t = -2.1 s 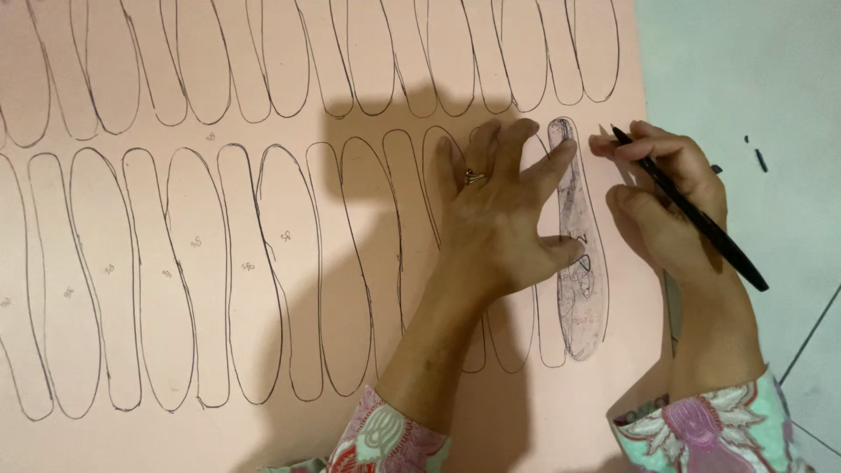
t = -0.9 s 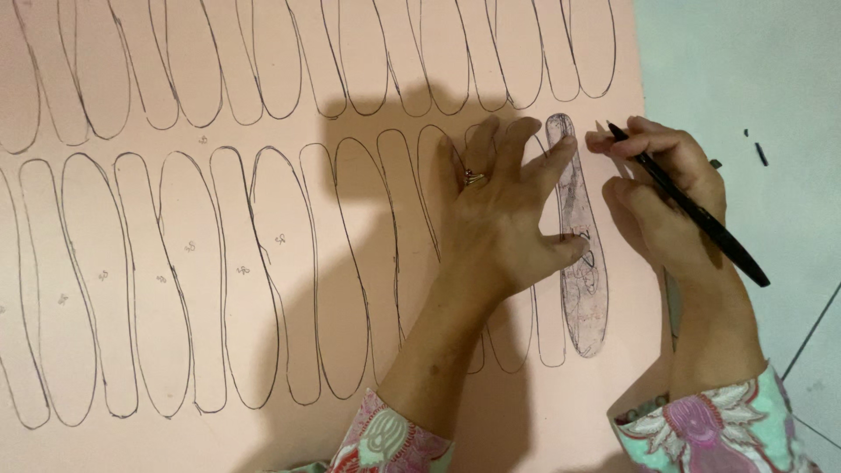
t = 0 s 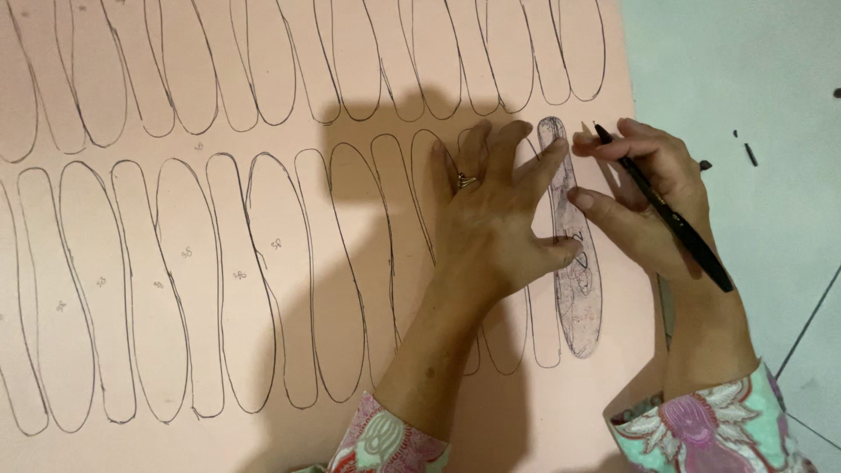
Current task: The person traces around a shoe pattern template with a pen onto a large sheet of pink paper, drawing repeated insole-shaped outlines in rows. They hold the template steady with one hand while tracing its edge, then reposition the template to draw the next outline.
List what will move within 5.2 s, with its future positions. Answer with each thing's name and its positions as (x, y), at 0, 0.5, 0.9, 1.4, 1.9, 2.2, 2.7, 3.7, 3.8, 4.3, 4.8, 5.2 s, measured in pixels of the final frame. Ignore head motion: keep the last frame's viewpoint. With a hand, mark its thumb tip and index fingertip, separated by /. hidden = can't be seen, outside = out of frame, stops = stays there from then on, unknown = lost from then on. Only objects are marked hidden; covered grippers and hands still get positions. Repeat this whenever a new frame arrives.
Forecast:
black pen: (665, 210) (664, 207) (701, 241) (715, 235) (694, 246) (690, 244) (730, 222) (702, 208) (702, 205) (698, 199) (701, 233) (694, 256)
insole-shaped pattern template marked 38: (570, 236) (577, 235) (583, 252) (596, 262) (578, 272) (578, 262) (589, 257) (587, 243) (585, 241) (579, 239) (573, 238) (572, 236)
left hand: (569, 250)/(560, 146) (573, 252)/(559, 141) (576, 271)/(557, 165) (596, 286)/(578, 166) (579, 291)/(560, 176) (581, 284)/(562, 168) (592, 281)/(575, 162) (585, 260)/(574, 149) (585, 261)/(573, 147) (579, 265)/(565, 147) (574, 264)/(561, 143) (570, 254)/(557, 143)
right hand: (576, 196)/(608, 145) (577, 197)/(604, 149) (638, 181)/(657, 173) (649, 190)/(677, 191) (623, 202)/(661, 194) (622, 181)/(657, 199) (671, 173)/(696, 185) (623, 171)/(637, 193) (628, 175)/(639, 195) (634, 190)/(648, 214) (638, 214)/(642, 230) (615, 221)/(626, 232)

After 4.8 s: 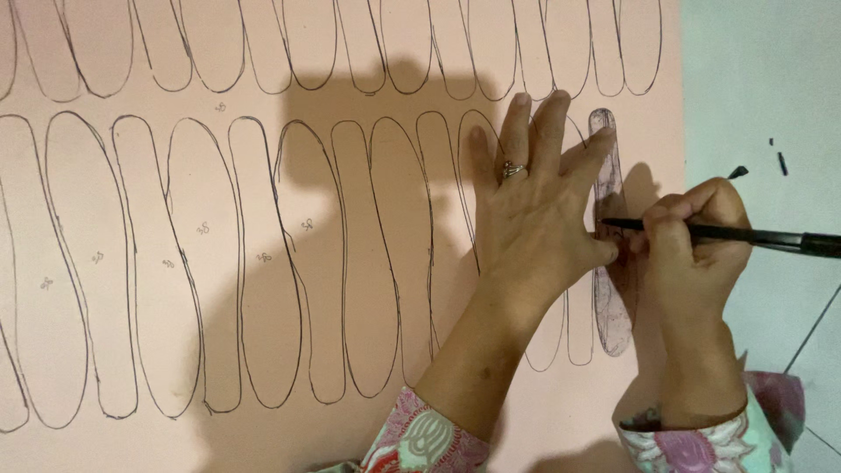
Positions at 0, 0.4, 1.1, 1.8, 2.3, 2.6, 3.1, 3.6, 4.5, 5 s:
black pen: (733, 234) (731, 257) (735, 260) (721, 251) (717, 247) (722, 248) (722, 266) (722, 302) (731, 310) (740, 317)
insole-shaped pattern template marked 38: (608, 233) (608, 231) (611, 228) (603, 223) (601, 220) (603, 218) (606, 215) (609, 216) (616, 215) (621, 213)
left hand: (604, 259)/(607, 133) (602, 248)/(603, 133) (590, 195)/(601, 132) (588, 201)/(596, 130) (581, 197)/(595, 125) (588, 211)/(593, 125) (597, 209)/(601, 113) (595, 222)/(600, 125) (609, 251)/(607, 119) (618, 247)/(609, 115)
right hand: (667, 210)/(673, 227) (650, 218)/(660, 229) (643, 220)/(660, 229) (641, 219)/(654, 236) (634, 230)/(654, 238) (633, 232)/(647, 240) (634, 243)/(652, 257) (635, 275)/(654, 286) (642, 295)/(662, 305) (635, 305)/(664, 312)

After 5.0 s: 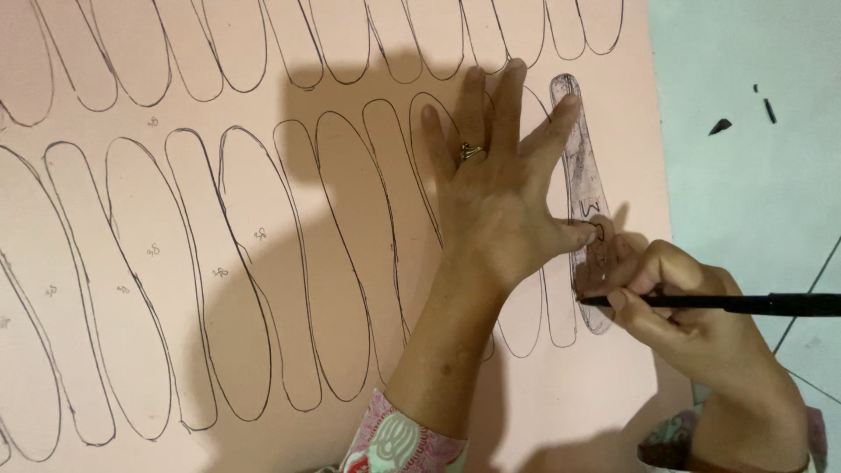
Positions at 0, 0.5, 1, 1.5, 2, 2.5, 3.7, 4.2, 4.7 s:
black pen: (719, 302) (725, 308) (733, 310) (737, 305) (748, 290) (754, 278) (732, 256) (731, 266) (739, 275)
insole-shaped pattern template marked 38: (587, 205) (590, 202) (594, 201) (594, 200) (596, 197) (595, 196) (599, 192) (603, 190) (605, 190)
left hand: (588, 239)/(566, 102) (587, 242)/(571, 100) (590, 238)/(575, 95) (590, 236)/(574, 94) (593, 232)/(578, 87) stops
right hand: (612, 294)/(642, 301) (622, 314)/(648, 313) (627, 324)/(648, 327) (633, 334)/(662, 333) (645, 318)/(665, 327) (653, 303)/(658, 308) (652, 253)/(680, 260) (647, 259)/(676, 270) (647, 282)/(675, 290)

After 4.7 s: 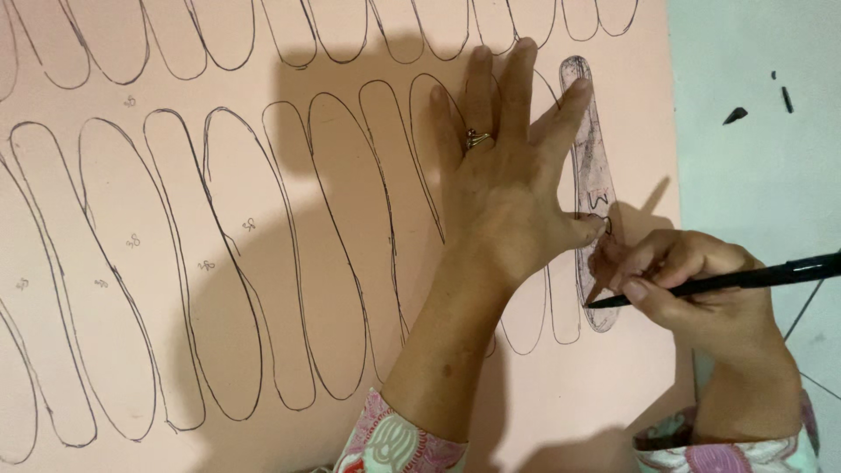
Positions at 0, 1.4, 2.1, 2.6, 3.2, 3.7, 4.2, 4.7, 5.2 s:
black pen: (723, 281) (674, 192) (722, 188) (700, 87) (693, 93) (686, 96) (709, 101) (685, 140) (708, 193)
insole-shaped pattern template marked 38: (594, 194) (621, 184) (671, 168) (636, 157) (627, 155) (624, 156) (642, 158) (654, 184) (663, 215)
left hand: (585, 236)/(573, 87) (472, 60)/(453, 135) (336, 16)/(358, 105) (378, 16)/(385, 107) (376, 18)/(378, 112) (377, 23)/(382, 113) (374, 21)/(377, 111) (422, 36)/(422, 116) (418, 33)/(415, 110)
right hand: (633, 286)/(660, 294) (598, 185)/(647, 136) (719, 137)/(742, 82) (607, 66)/(622, 63) (587, 83)/(612, 92) (583, 88)/(608, 89) (686, 51)/(679, 45) (660, 138)/(685, 111) (677, 155)/(698, 169)

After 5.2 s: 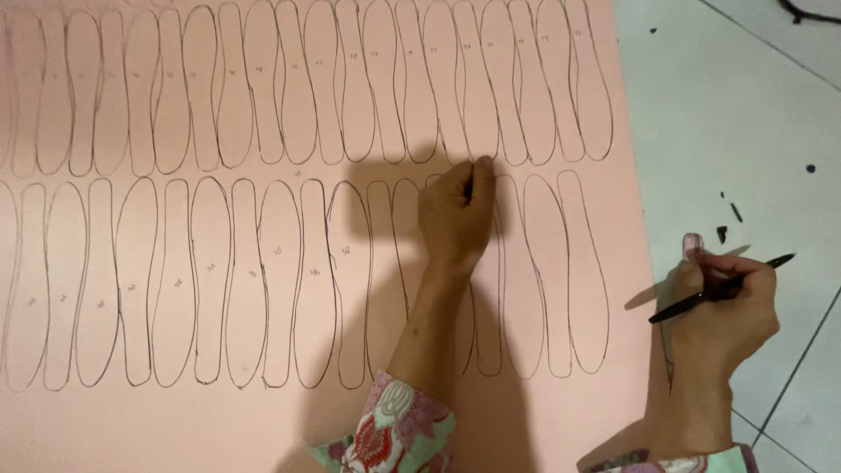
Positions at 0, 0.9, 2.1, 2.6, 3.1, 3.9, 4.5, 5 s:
black pen: (721, 289) (674, 283) (683, 288) (699, 292) (686, 297) (746, 307) (696, 305) (678, 284)
insole-shaped pattern template marked 38: (683, 305) (655, 282) (620, 252) (628, 236) (626, 253) (675, 249) (623, 280) (638, 259)
left hand: (485, 156)/(479, 201) (561, 198)/(532, 238) (592, 219)/(576, 156) (614, 251)/(582, 165) (606, 252)/(585, 170) (579, 214)/(591, 183) (619, 233)/(627, 179) (564, 191)/(573, 156)
right hand: (690, 256)/(710, 268) (647, 244)/(675, 267) (656, 258)/(663, 261) (669, 259)/(680, 257) (650, 269)/(658, 261) (699, 262)/(730, 273) (654, 270)/(679, 276) (641, 260)/(662, 255)

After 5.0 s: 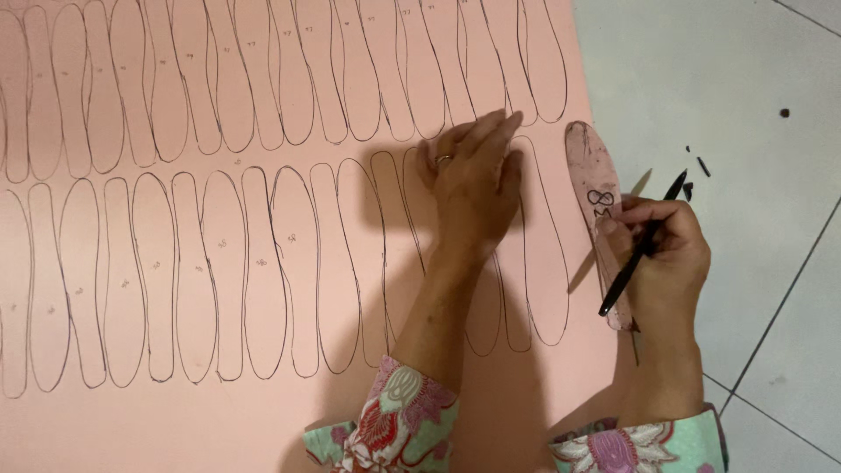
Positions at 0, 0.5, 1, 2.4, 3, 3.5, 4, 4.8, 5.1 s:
black pen: (643, 244) (621, 243) (616, 245) (609, 248) stops
insole-shaped pattern template marked 38: (602, 221) (587, 223) (584, 228) (575, 231) stops
left hand: (517, 156)/(522, 117) (550, 200)/(542, 154) (560, 222)/(550, 155) (563, 224)/(549, 159) (553, 208)/(549, 162) (458, 123)/(470, 153) (409, 131)/(440, 167) (419, 129)/(451, 144) (480, 130)/(484, 131)
right hand: (605, 222)/(625, 215) (585, 226)/(598, 217) (581, 232)/(591, 216) (574, 235)/(586, 219) (576, 233)/(578, 219) stops

